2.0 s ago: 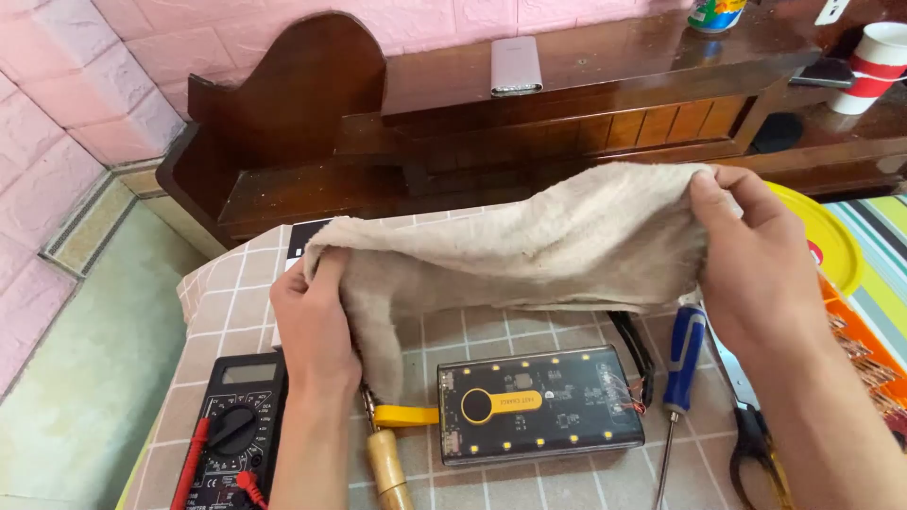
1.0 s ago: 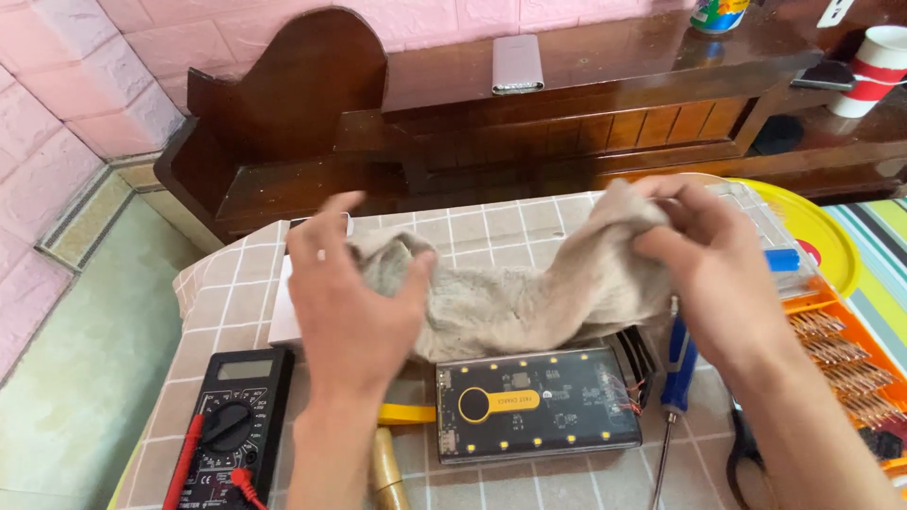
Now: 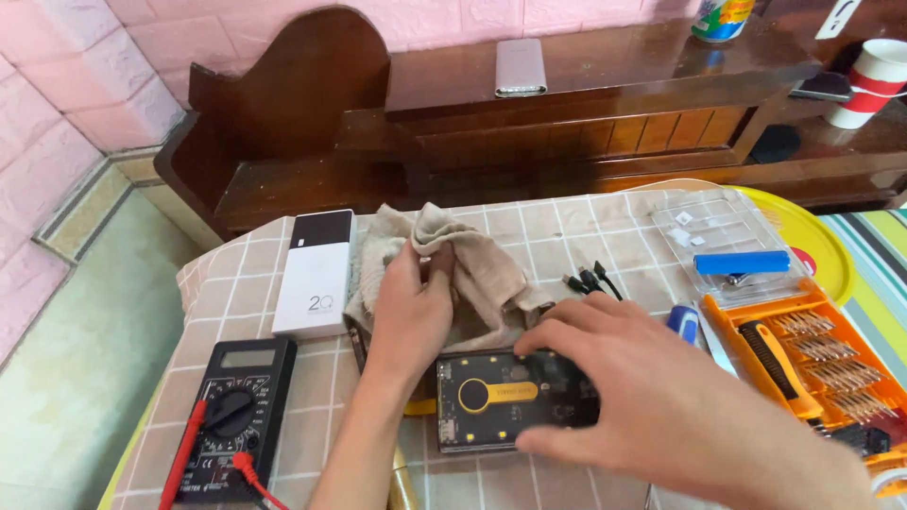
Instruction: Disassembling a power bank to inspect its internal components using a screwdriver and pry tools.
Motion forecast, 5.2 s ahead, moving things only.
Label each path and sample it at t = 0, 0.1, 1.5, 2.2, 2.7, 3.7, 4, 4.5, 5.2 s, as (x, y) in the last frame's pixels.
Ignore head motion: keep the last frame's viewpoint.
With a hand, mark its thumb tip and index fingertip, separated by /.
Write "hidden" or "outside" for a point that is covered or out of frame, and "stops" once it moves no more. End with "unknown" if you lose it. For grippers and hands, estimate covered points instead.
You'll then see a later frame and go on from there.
beige cloth rag: (453, 280) (448, 279) (445, 307) (438, 305) (421, 324) (427, 275) (427, 268) (427, 294) (427, 294)
black power bank with clear cover and yellow strap: (533, 399) (530, 392) (544, 461) (546, 453) (621, 436) (514, 338) (506, 356) (512, 350) (519, 353)
blue-handled screwdriver: (683, 326) (683, 326) hidden hidden (670, 409) (708, 383) (677, 395) (659, 408) (642, 421)
left hand: (445, 246)/(457, 246) (440, 245)/(452, 253) (456, 295)/(444, 317) (464, 328)/(522, 301) (473, 341)/(541, 294) (477, 310)/(508, 300) (498, 340)/(508, 307) (540, 326)/(514, 311) (593, 412)/(511, 280)
right hand: (518, 446)/(520, 364) (521, 456)/(512, 353) (686, 433)/(622, 395) outside/(585, 429) outside/(604, 376) (615, 302)/(600, 299) (584, 327)/(580, 348) (614, 396)/(620, 398) (631, 435)/(606, 393)

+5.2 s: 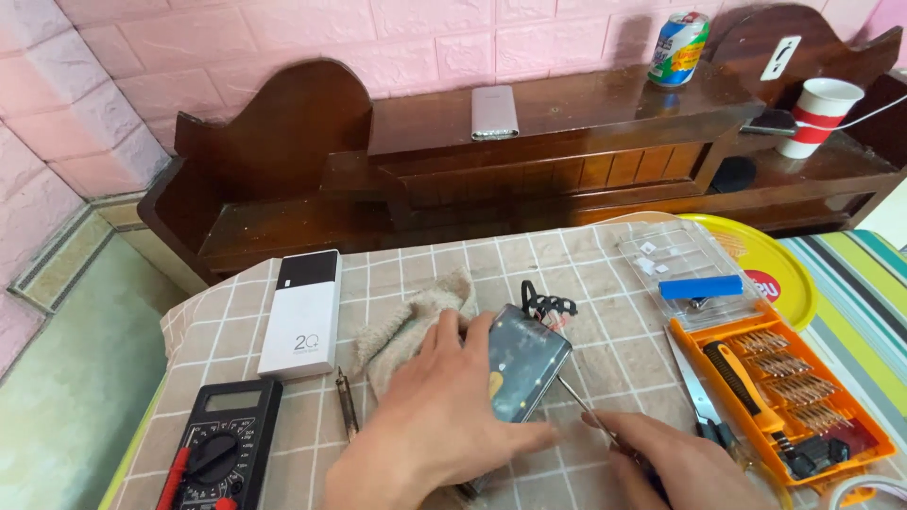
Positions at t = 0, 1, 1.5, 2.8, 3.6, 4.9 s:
black power bank with clear cover and yellow strap: (499, 382) (494, 398) (496, 399) (497, 398) (503, 405) (508, 407)
blue-handled screwdriver: (618, 443) (613, 450) (605, 460) (507, 490) (593, 467) (573, 479)
left hand: (567, 434)/(489, 314) (537, 426)/(508, 347) (534, 434)/(519, 351) (540, 408)/(499, 324) (506, 333)/(485, 400) (509, 360)/(510, 333)
right hand: (612, 459)/(587, 419) (606, 450)/(568, 436) (593, 459)/(568, 458) (597, 465)/(575, 447) (591, 471)/(569, 459) (581, 490)/(556, 482)

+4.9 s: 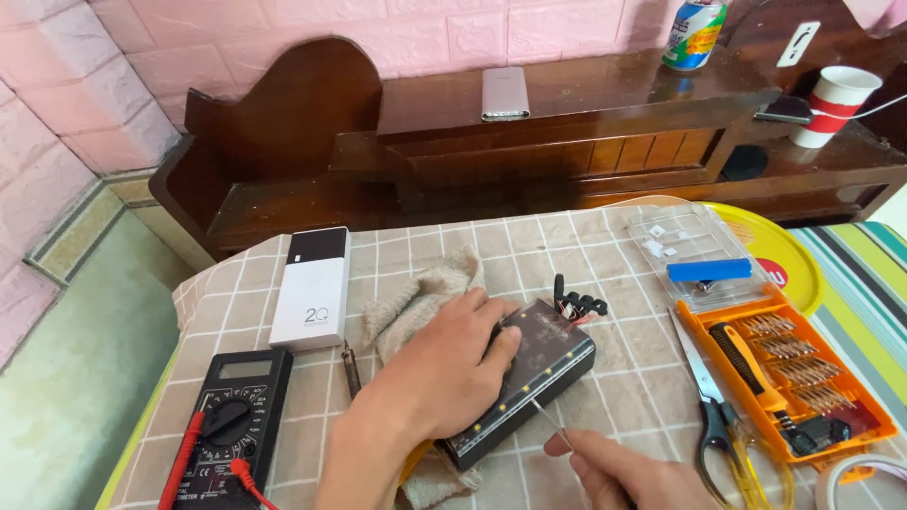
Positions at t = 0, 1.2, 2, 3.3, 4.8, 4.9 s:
black power bank with clear cover and yellow strap: (513, 377) (507, 373) (509, 375) (523, 389) (480, 333) (477, 334)
blue-handled screwdriver: (574, 449) (595, 418) (557, 446) (512, 489) (558, 387) (566, 382)
left hand: (516, 330)/(517, 306) (545, 376)/(502, 306) (549, 359)/(509, 308) (513, 331)/(532, 328) (518, 328)/(486, 295) (518, 329)/(488, 304)
right hand: (581, 459)/(557, 452) (591, 429)/(575, 408) (565, 464)/(541, 434) outside/(499, 497) (528, 387)/(548, 396) (539, 378)/(551, 389)

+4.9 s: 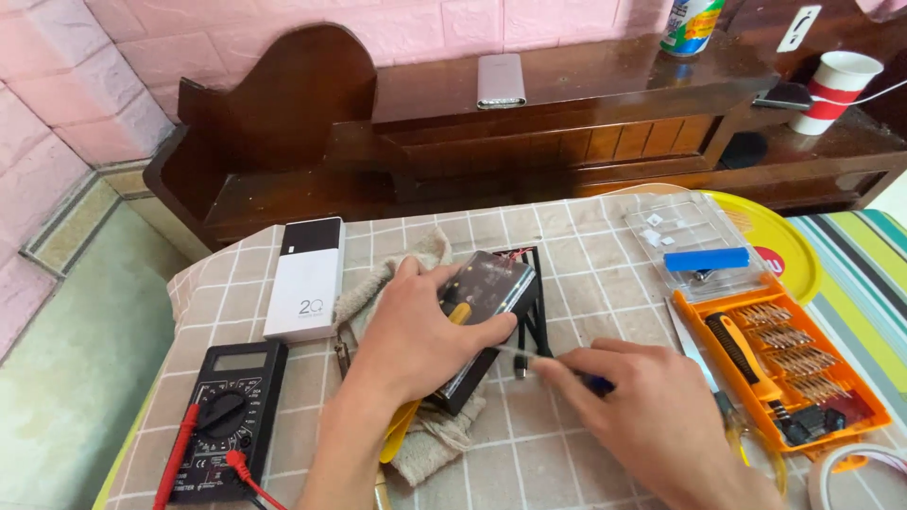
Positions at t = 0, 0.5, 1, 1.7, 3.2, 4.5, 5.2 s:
blue-handled screwdriver: (564, 371) (568, 368) (571, 363) (566, 366) (554, 386) (529, 410) (544, 404)
left hand: (516, 318)/(486, 293) (461, 273)/(475, 286) (463, 276)/(467, 272) (507, 290)/(472, 268) (517, 323)/(491, 339) (496, 293)/(461, 335) (508, 307)/(469, 331)
right hand: (538, 367)/(549, 378) (542, 370)/(550, 371) (553, 366)/(558, 370) (547, 370)/(552, 373) (538, 392)/(538, 390) (510, 410)/(516, 415) (530, 407)/(537, 411)

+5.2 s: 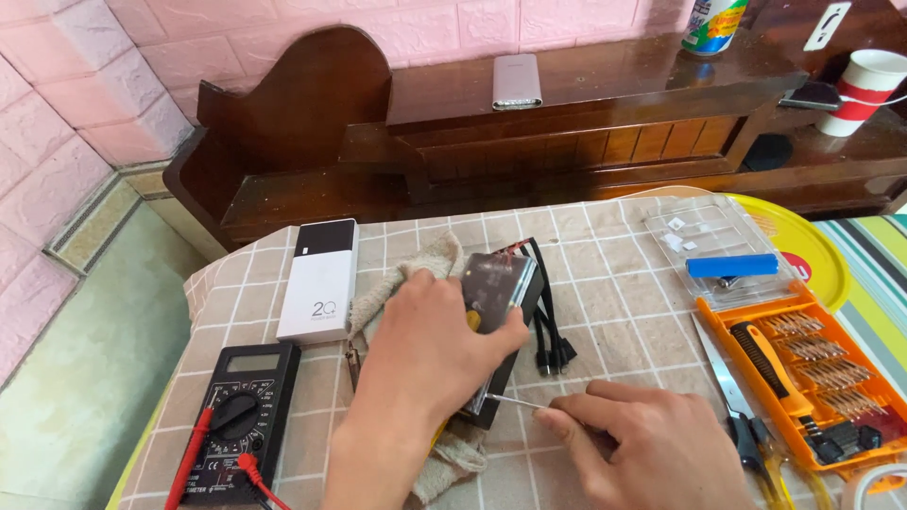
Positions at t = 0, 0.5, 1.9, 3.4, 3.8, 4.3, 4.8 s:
black power bank with clear cover and yellow strap: (488, 333) (496, 325) (561, 376) (511, 314) (531, 295) stops
blue-handled screwdriver: (560, 415) (576, 426) (658, 359) (565, 364) (568, 359) (573, 389) (567, 385)
left hand: (523, 314)/(482, 338) (533, 325)/(469, 314) (573, 427)/(595, 323) (517, 265)/(485, 266) (522, 380)/(514, 271) (517, 373)/(514, 266) (514, 371)/(516, 264)
right hand: (544, 418)/(552, 422) (534, 411)/(561, 428) (594, 323)/(599, 358) (522, 381)/(539, 367) (556, 350)/(529, 355) (555, 391)/(530, 380) (568, 399)/(544, 370)

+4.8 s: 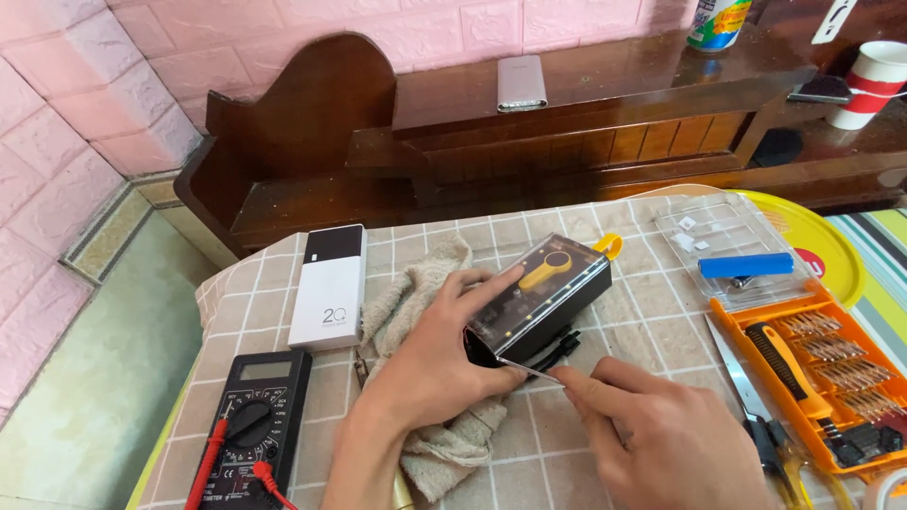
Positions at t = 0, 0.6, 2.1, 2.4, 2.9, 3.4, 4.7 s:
right hand: (579, 404)/(554, 375) (576, 407)/(556, 375) (560, 397)/(562, 398) (558, 398)/(563, 398) (558, 396)/(560, 399) (552, 395)/(556, 403) (560, 395)/(557, 391)

